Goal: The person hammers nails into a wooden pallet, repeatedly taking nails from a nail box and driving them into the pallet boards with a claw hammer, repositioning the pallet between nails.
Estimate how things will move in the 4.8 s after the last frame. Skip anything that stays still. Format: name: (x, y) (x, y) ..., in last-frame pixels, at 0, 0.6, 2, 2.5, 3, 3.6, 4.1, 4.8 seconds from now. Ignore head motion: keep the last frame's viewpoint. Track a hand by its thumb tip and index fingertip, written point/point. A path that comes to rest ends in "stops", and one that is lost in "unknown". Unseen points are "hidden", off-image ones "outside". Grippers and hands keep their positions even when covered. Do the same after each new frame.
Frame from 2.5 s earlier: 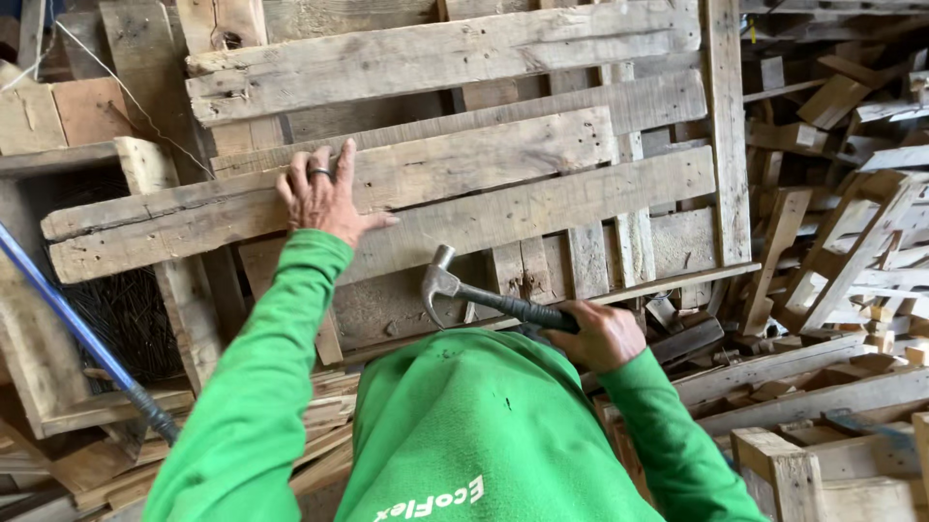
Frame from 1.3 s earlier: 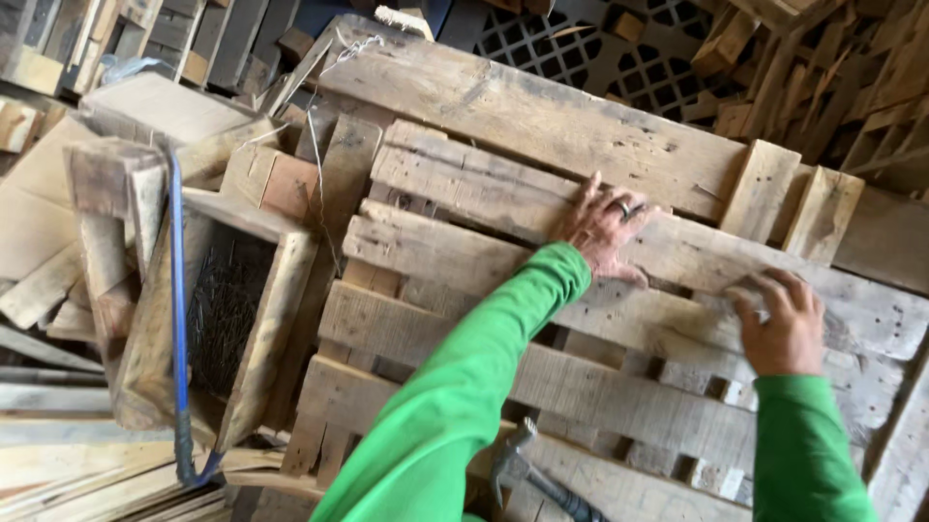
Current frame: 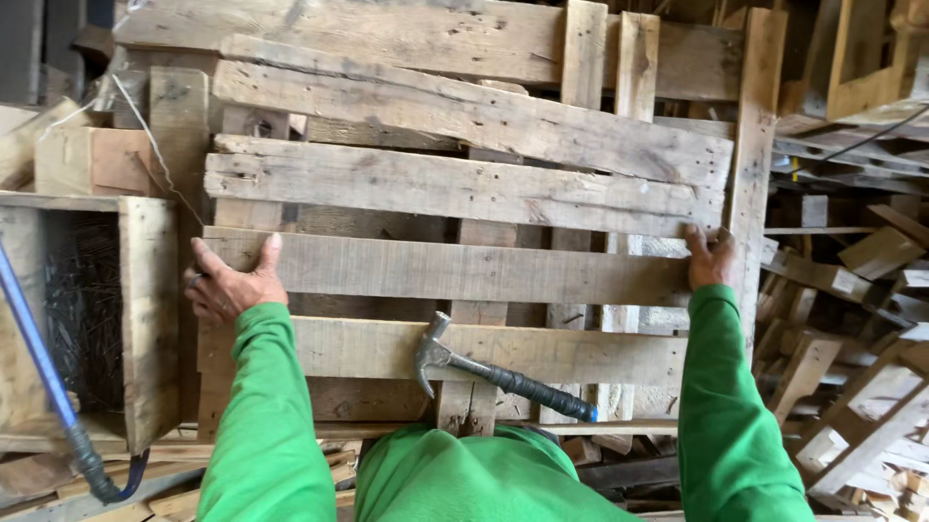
gray saw-marked plank: (457, 270) (434, 286) (415, 359) stops
pallet runner with blocks: hidden hidden hidden (90, 268) (340, 238) (394, 239) (370, 252) (518, 321)
left hand: (278, 238)/(189, 239) (287, 199)/(193, 200) unknown
right hand: (684, 212)/(721, 214) (440, 273)/(446, 240) (373, 280)/(370, 242) (339, 299)/(322, 282) (465, 371)/(454, 348) (385, 413)/(403, 389) (348, 428)/(371, 403) (566, 471)/(582, 440)

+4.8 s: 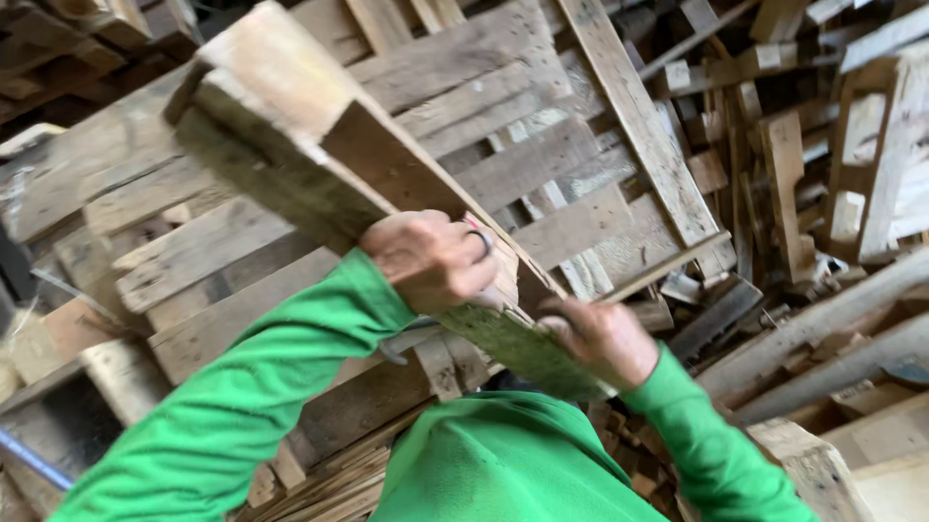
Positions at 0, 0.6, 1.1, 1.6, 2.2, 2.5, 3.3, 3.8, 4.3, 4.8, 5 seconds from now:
wide cracked plank with nail holes: (363, 99) (363, 99) (363, 99) (363, 99) (363, 99) (363, 99) (337, 105) (347, 93) (351, 87) stops
gray saw-marked plank: (290, 297) (403, 234) (400, 239) (406, 227) (418, 208) (458, 136) stops
pallet runner with blocks: (406, 225) (654, 211) (598, 171) (554, 180) (563, 186) (565, 137) (562, 133) (561, 128) (561, 127) stops
left hand: (490, 268)/(463, 258) (522, 173)/(507, 149) (493, 168)/(458, 197) (492, 171)/(461, 204) (494, 174)/(466, 199) (502, 64)/(485, 41) (492, 19)/(479, 17) (526, 51)/outside (531, 61)/outside (520, 56)/outside (517, 58)/outside
right hand: (539, 327)/(545, 296) (706, 293)/(700, 292) (644, 209)/(641, 212) (615, 208)/(605, 222) (622, 234)/(613, 246) (627, 146)/(618, 140) (557, 86)/(540, 111) (555, 80)/(537, 105) (555, 78)/(537, 106) stops

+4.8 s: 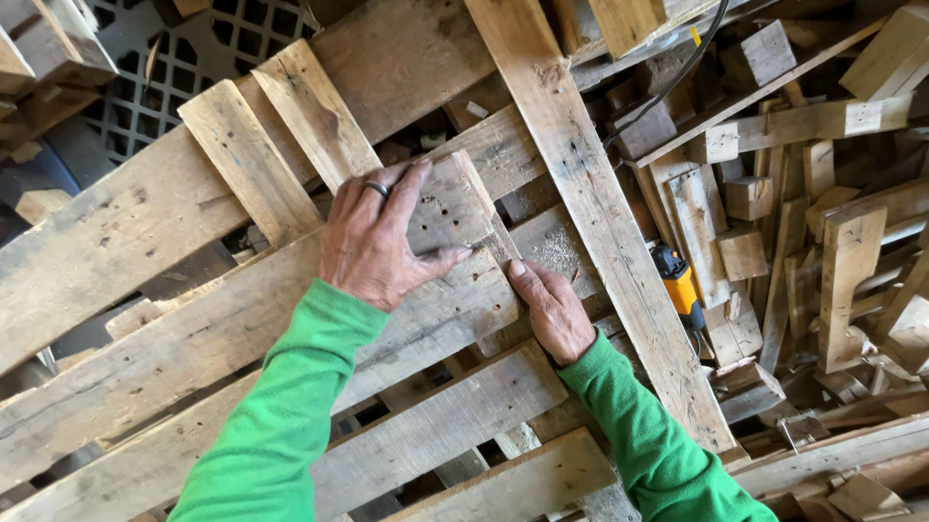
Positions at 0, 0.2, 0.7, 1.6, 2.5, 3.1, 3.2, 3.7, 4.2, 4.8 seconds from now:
wide cracked plank with nail holes: (211, 326) (207, 322) (212, 316) (260, 245) (206, 309) (219, 304) (208, 310) (243, 271) (197, 296) (197, 296)
weathered plank with notched end: (232, 421) (232, 421) (232, 421) (232, 421) (232, 421) (232, 421) (232, 421) (232, 421) (232, 421) (232, 401)
pallet runner with blocks: (520, 334) (520, 333) (544, 296) (521, 251) (529, 307) (522, 312) (527, 309) (549, 271) (544, 272) (549, 296)
left hand: (459, 258)/(420, 157) (455, 257)/(420, 161) (478, 230)/(431, 137) (190, 343)/(78, 296) (230, 359)/(125, 278) (465, 232)/(430, 144) (465, 228)/(419, 133) (474, 196)/(432, 116) (378, 204)/(239, 135) (460, 342)/(396, 260)
right hand: (515, 267)/(494, 277) (515, 266)/(494, 279) (543, 250)/(541, 229) (500, 123)/(495, 113) (521, 163)/(525, 151) (505, 174)/(510, 163) (512, 185)/(508, 169) (550, 200)/(534, 198) (554, 205)/(544, 187) (545, 205)/(533, 213)

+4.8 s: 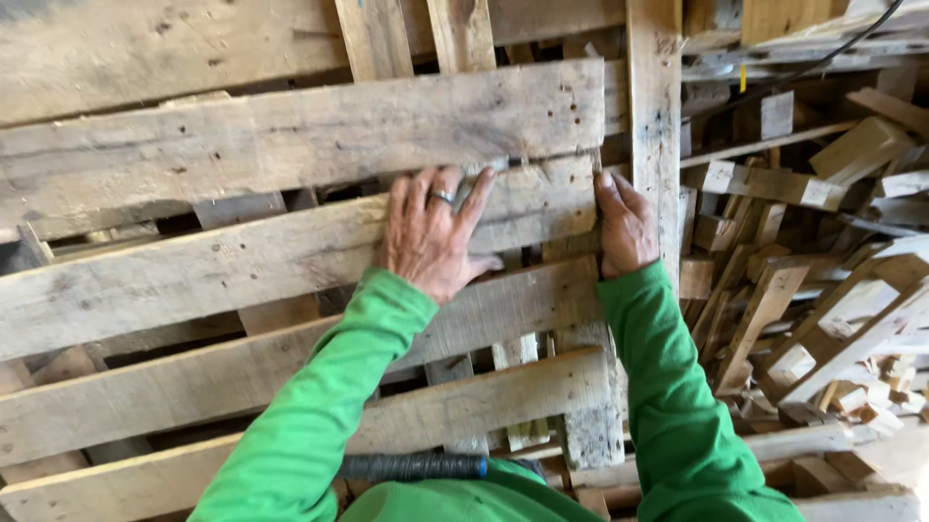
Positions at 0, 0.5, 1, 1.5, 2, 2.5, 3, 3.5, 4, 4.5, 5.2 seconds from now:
wide cracked plank with nail holes: (276, 142) (276, 142) (256, 142) (261, 149) (272, 149) (262, 152) (252, 87) (252, 87) (214, 108) (18, 107) (18, 107)
weathered plank with notched end: (276, 254) (262, 259) (268, 263) (268, 263) (268, 263) (268, 263) (268, 263) (290, 209) (338, 198) (320, 103) (320, 103)
smooth pale plank: (363, 428) (363, 428) (363, 428) (363, 428) (363, 428) (363, 428) (363, 428) (363, 428) (363, 428) (363, 428) (302, 466)
pallet runner with blocks: (578, 254) (577, 254) (580, 256) (580, 257) (576, 259) (573, 262) (513, 316) stops
left hand: (498, 268)/(488, 168) (520, 230)/(500, 137) (533, 169)/(541, 45) (529, 158)/(541, 53) (533, 165)/(544, 57) (539, 179)/(559, 44) (413, 242)/(392, 208) outside outside outside (281, 500)/(256, 452)
right hand: (605, 173)/(586, 179) (602, 168)/(592, 163) (597, 171)/(581, 170) (591, 177)/(574, 175) (589, 182)/(573, 184) (601, 181)/(601, 174) (585, 146)/(604, 114) (375, 225)/(378, 185) (393, 235)/(398, 208) (362, 373)/(357, 352) (337, 496)/(337, 472)

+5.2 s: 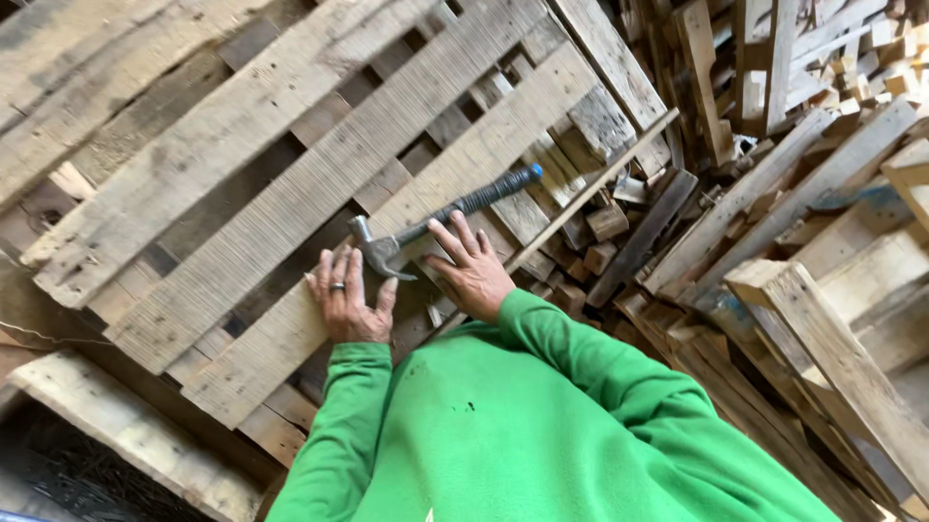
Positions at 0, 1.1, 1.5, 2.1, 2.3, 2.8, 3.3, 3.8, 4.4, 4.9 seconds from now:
claw hammer: (443, 216) (443, 216) (443, 216) (443, 216) (443, 216) (443, 216) (443, 216) (443, 216) (439, 194) (440, 192)
smooth pale plank: (395, 232) (400, 206) (378, 209) stops
handful of nails: hidden hidden hidden hidden hidden hidden (14, 448) (16, 449) (203, 296) (330, 366)
left hand: (397, 280)/(356, 251) (329, 311)/(327, 296) (434, 295)/(421, 286) (116, 443)/(109, 442) (79, 405)/(50, 421) (94, 375)/(98, 371) (12, 450)/outside (8, 454)/(19, 440) (200, 295)/(210, 287) (314, 354)/(322, 347)
right hand: (443, 287)/(430, 262) (476, 320)/(475, 320) (490, 270)/(486, 266) (250, 337)/(226, 343) (227, 344)/(186, 337) (233, 345)/(200, 337) (240, 343)/(205, 333) (241, 349)/(205, 338) (469, 199)/(457, 161) (477, 191)/(471, 164)

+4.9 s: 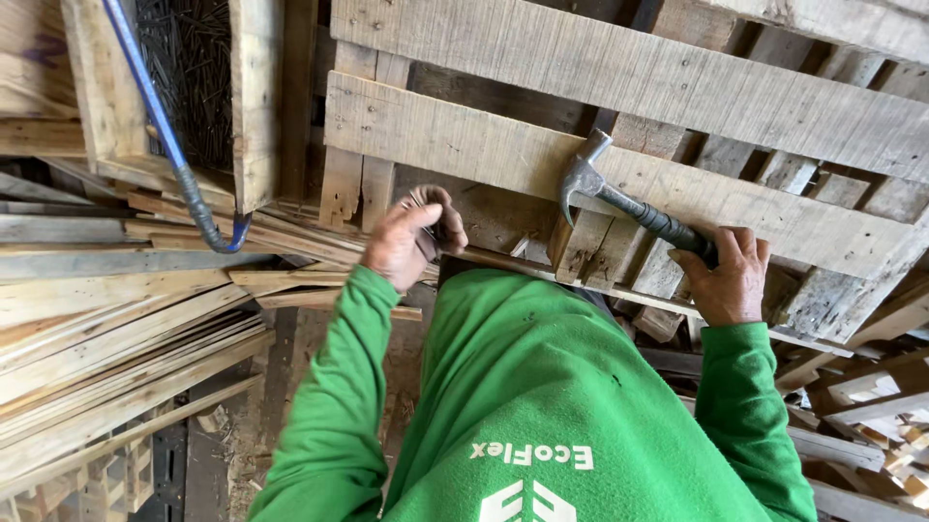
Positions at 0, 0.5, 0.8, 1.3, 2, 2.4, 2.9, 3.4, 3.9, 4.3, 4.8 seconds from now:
claw hammer: (646, 215) (648, 217) (631, 214) (622, 220) (804, 224) (845, 191) (869, 170) outside outside outside outside
handful of nails: (430, 229) (475, 195) (454, 221) (571, 135) outside outside outside outside outside outside outside
left hand: (432, 209)/(441, 209) (489, 201)/(475, 190) (474, 218)/(467, 224) (585, 162)/(598, 119) outside outside outside outside outside outside outside
right hand: (671, 254)/(699, 233) (677, 262)/(699, 238) (658, 264)/(687, 235) (649, 278)/(650, 280) (831, 253)/(822, 270) (901, 212)/(895, 213) (911, 204)/(893, 213) outside outside outside outside

